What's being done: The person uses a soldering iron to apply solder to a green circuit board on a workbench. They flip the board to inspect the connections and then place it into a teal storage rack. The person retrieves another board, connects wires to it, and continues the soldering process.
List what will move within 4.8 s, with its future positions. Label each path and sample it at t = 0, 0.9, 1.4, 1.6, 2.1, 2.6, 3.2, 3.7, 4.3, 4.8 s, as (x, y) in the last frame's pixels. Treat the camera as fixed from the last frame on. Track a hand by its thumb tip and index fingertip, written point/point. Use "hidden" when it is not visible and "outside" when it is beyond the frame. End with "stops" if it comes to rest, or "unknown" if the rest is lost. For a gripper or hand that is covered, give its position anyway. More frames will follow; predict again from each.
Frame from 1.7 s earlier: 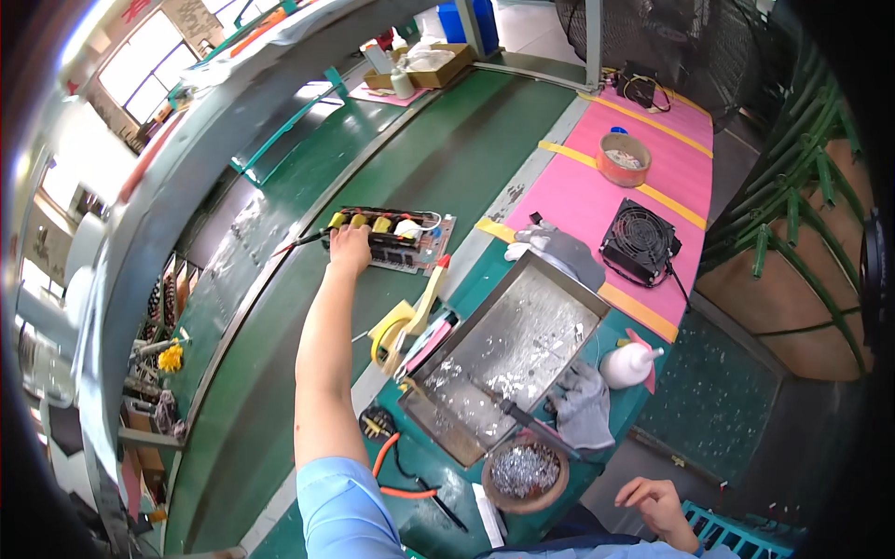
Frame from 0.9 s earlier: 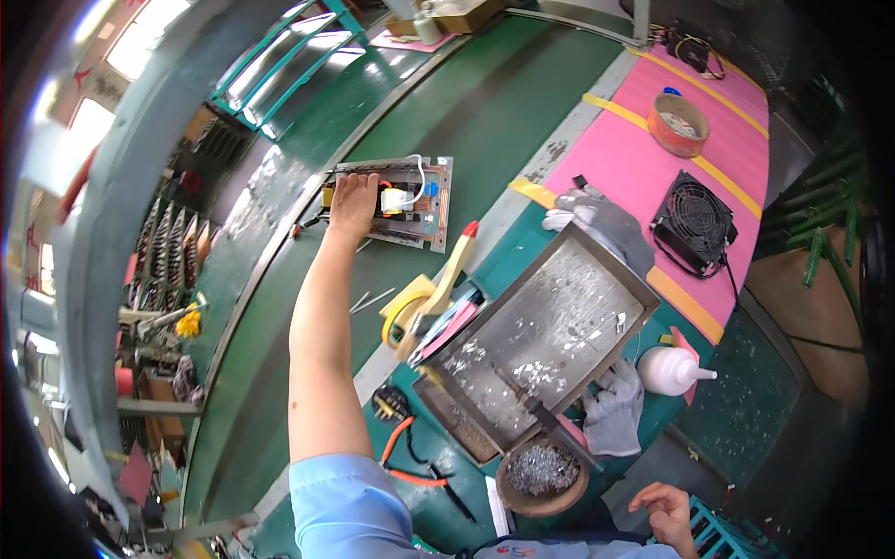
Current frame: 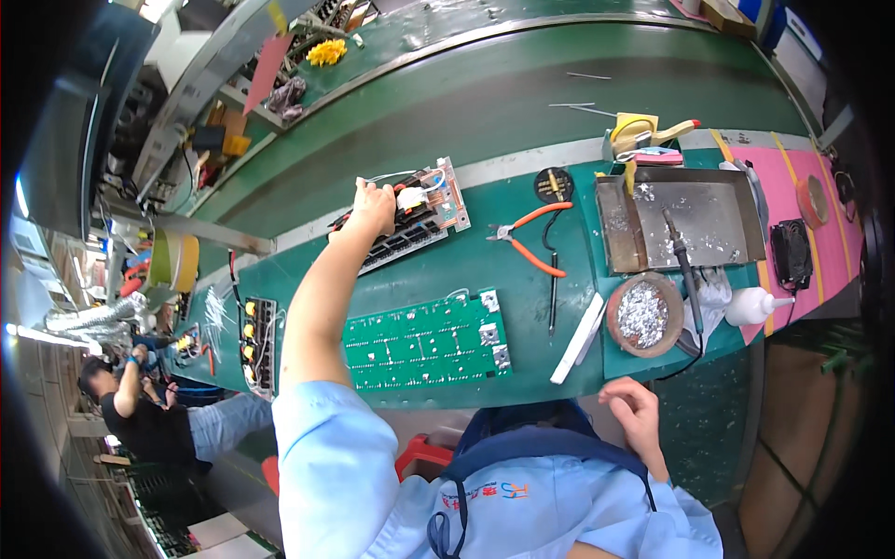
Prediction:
green circuit board with yellow transformers and loose white wire: (401, 217) (393, 239) stops
green circuit board with yellow transformers and looped white wire: (424, 342) (408, 367) (382, 362) (402, 347) (397, 358) (340, 420) outside outside outside hidden
left hand: (385, 228)/(381, 197) (394, 330)/(395, 325) (388, 371)/(384, 366) (383, 328)/(378, 301) (417, 350)/(435, 316) (365, 402)/(339, 360) outside outside outside outside
right hand: (610, 403)/(606, 395) (516, 327)/(516, 328) (524, 333)/(514, 328) (528, 334)/(516, 327) (536, 344)/(517, 339) (500, 373)/(492, 372) (451, 455)/(448, 458) (467, 465)/(464, 467) (461, 434)/(456, 433) (487, 470)/(484, 462)

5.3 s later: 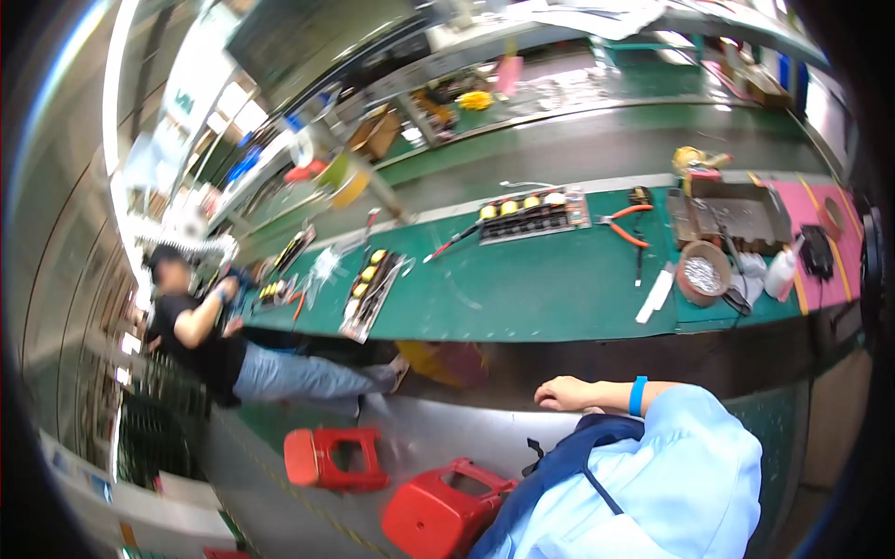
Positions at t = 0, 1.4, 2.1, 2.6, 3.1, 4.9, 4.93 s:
green circuit board with yellow transformers and loose white wire: (531, 214) (522, 211) (546, 295) (542, 291) (542, 291) (550, 297) (550, 297)
left hand: outside (506, 224)/(509, 198) (534, 317)/(540, 285) (523, 352)/(523, 346) (472, 343)/(472, 309) (480, 332)/(492, 295) (480, 332)/(492, 295)
right hand: (543, 406)/(539, 402) (589, 330)/(589, 329) (598, 262)/(594, 258) (562, 341)/(547, 331) (560, 337)/(553, 331) (618, 299)/(616, 285) (617, 296)/(615, 282)

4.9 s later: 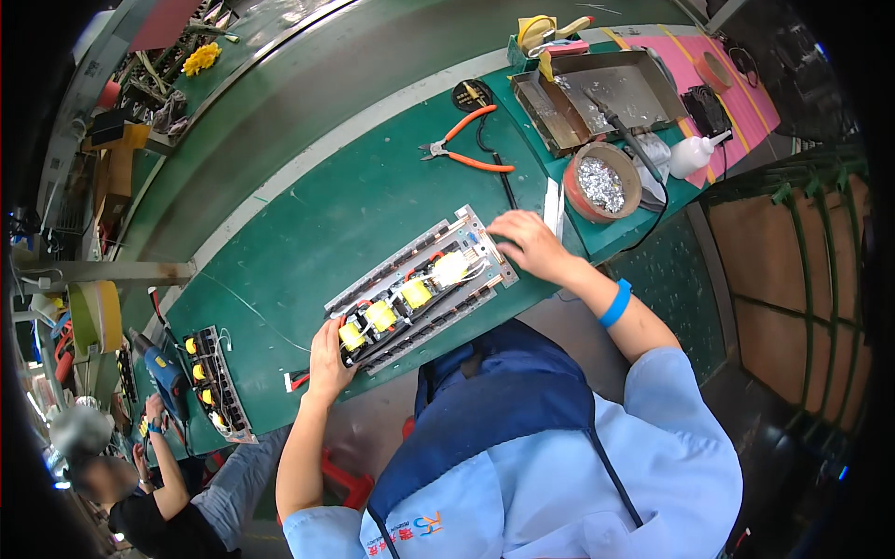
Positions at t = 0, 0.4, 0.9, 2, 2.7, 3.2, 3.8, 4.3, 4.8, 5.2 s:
green circuit board with yellow transformers and loose white wire: (418, 293) (421, 294) (367, 232) (379, 285) (383, 306) (393, 302) (387, 303) (391, 303) (395, 294) (389, 299)
left hand: (355, 361)/(339, 318) (355, 361)/(340, 316) (277, 305)/(275, 284) (299, 325)/(297, 303) (323, 336)/(325, 314) (328, 333)/(332, 315) (313, 344)/(318, 323) stops
right hand: (502, 246)/(493, 230) (517, 243)/(503, 231) (444, 169)/(441, 171) (475, 240)/(450, 224) (471, 268)/(444, 248) (476, 264)/(448, 248) (488, 237)/(452, 233) (489, 238)/(454, 232) unknown

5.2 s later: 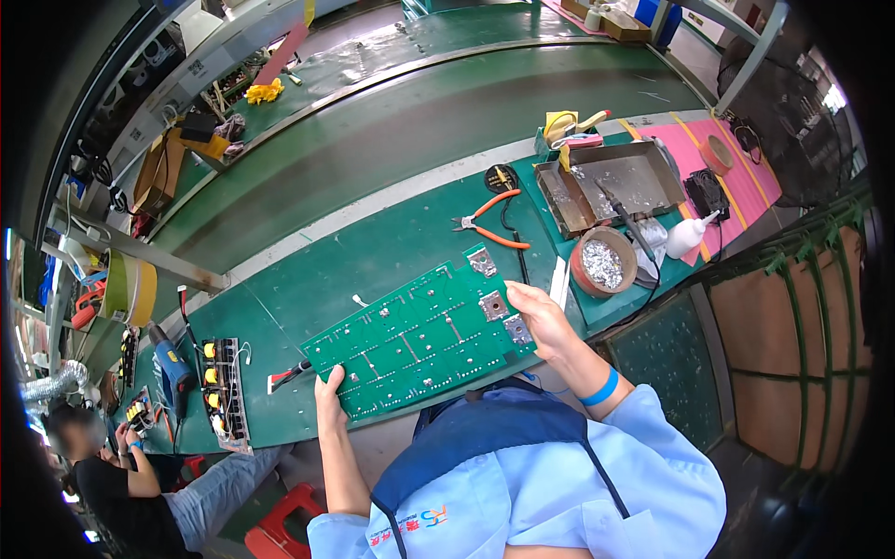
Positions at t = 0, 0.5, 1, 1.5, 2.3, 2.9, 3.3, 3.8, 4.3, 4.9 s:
green circuit board with yellow transformers and loose white wire: (415, 337) (421, 337) (429, 331) (438, 323) (419, 321) stops
soldering iron with dark handle: (626, 218) (626, 218) (626, 218) (626, 218) (626, 218) (639, 205) (573, 303) (545, 328) (544, 334) (595, 311)
left hand: (338, 367)/(339, 351) (334, 359)/(344, 351) (343, 351)/(355, 347) (353, 343)/(366, 339) stops
right hand: (510, 288)/(484, 284) (516, 277)/(487, 283) (525, 273)/(497, 277) (537, 258)/(511, 263) (580, 234)/(567, 231) (675, 235)/(659, 220) (573, 305)/(573, 297) (531, 333)/(531, 328) (522, 339)/(524, 331) (575, 303)/(584, 295)

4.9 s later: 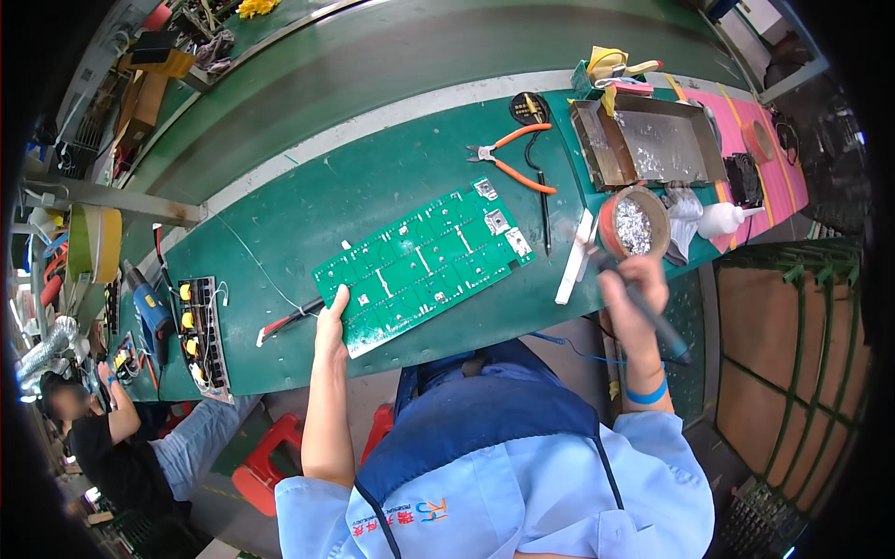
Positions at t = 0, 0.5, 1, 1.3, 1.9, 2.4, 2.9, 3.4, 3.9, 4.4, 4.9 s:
soldering iron with dark handle: (632, 295) (675, 176) (660, 160) stops
right hand: (606, 275)/(619, 269) (709, 196)/(687, 186) (719, 197)/(681, 169) unknown

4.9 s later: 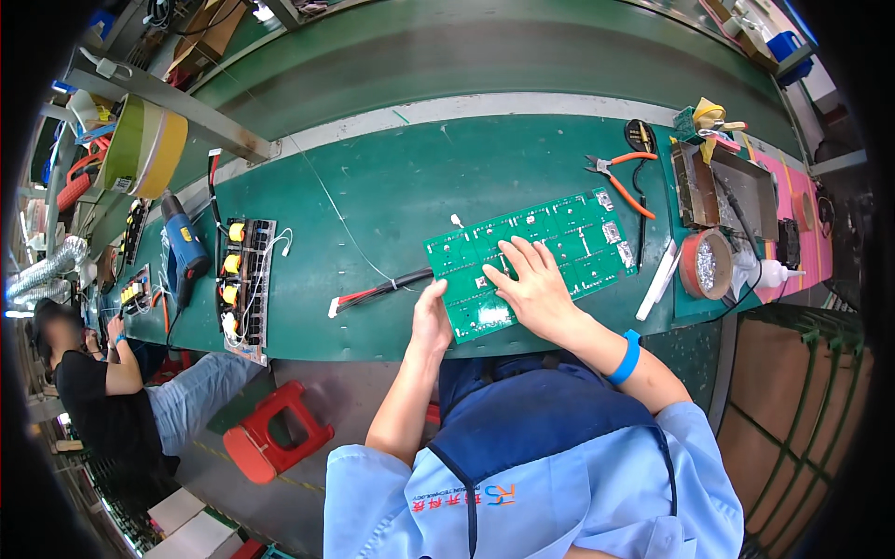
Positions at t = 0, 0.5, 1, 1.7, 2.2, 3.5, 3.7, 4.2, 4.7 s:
left hand: (441, 278)/(459, 263) (422, 274)/(451, 262) (441, 283)/(456, 271) (455, 279)/(467, 271) (421, 273)/(457, 267) (451, 279)/(463, 271) (451, 278)/(462, 270) unknown
right hand: (501, 292)/(491, 269) (573, 286)/(581, 283) (553, 285)/(553, 267) (486, 272)/(484, 239) (613, 244)/(615, 242) (591, 230)/(574, 211) (587, 230)/(572, 214) (558, 266)/(558, 252) (562, 262)/(561, 246)

